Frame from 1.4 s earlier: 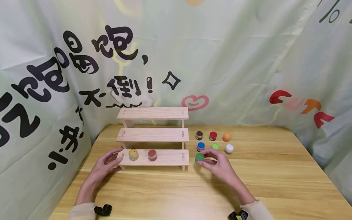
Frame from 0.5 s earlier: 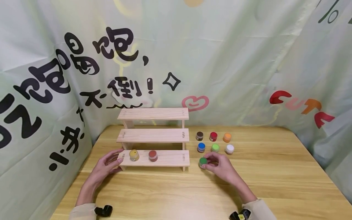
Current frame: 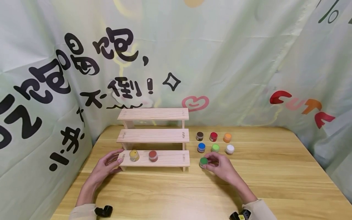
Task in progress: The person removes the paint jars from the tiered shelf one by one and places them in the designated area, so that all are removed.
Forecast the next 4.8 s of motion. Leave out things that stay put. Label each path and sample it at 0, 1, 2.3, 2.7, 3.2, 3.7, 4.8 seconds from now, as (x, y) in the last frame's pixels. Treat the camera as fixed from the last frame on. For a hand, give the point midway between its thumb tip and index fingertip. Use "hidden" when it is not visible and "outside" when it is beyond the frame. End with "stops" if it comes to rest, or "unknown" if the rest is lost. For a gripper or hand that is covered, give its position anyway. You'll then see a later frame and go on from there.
right hand: (208, 163) (206, 156) (172, 149) (164, 154) (160, 155) (157, 156) (157, 157)

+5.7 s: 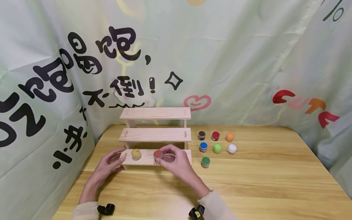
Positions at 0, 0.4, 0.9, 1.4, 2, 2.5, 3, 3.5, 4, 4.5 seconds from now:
reddish-brown paint jar: (158, 155) (160, 155) (167, 157) (176, 158) (188, 159) (199, 160) (209, 159) (217, 157) (220, 158) (220, 161)
right hand: (162, 157) (164, 156) (171, 158) (180, 160) (192, 161) (203, 162) (213, 161) (220, 158) (224, 158) (224, 161)

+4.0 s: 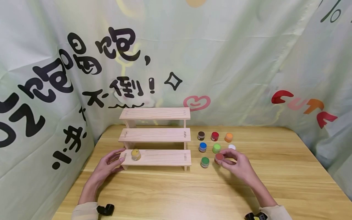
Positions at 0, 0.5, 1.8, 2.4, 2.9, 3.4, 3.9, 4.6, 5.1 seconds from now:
right hand: (223, 158) (223, 161) (225, 158) (222, 157) (210, 153) (190, 155) (174, 157) (156, 155) (145, 155)

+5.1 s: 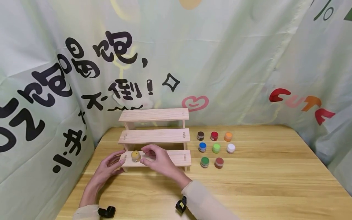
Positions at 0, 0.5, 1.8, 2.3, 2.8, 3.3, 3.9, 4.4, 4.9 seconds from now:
yellow paint jar: (136, 156) (136, 157) (138, 157) (146, 157) (155, 159) (166, 159) (180, 160) (195, 157) (209, 158)
right hand: (144, 156) (138, 156) (141, 158) (148, 158) (158, 159) (169, 160) (183, 162) (198, 158) (213, 158)

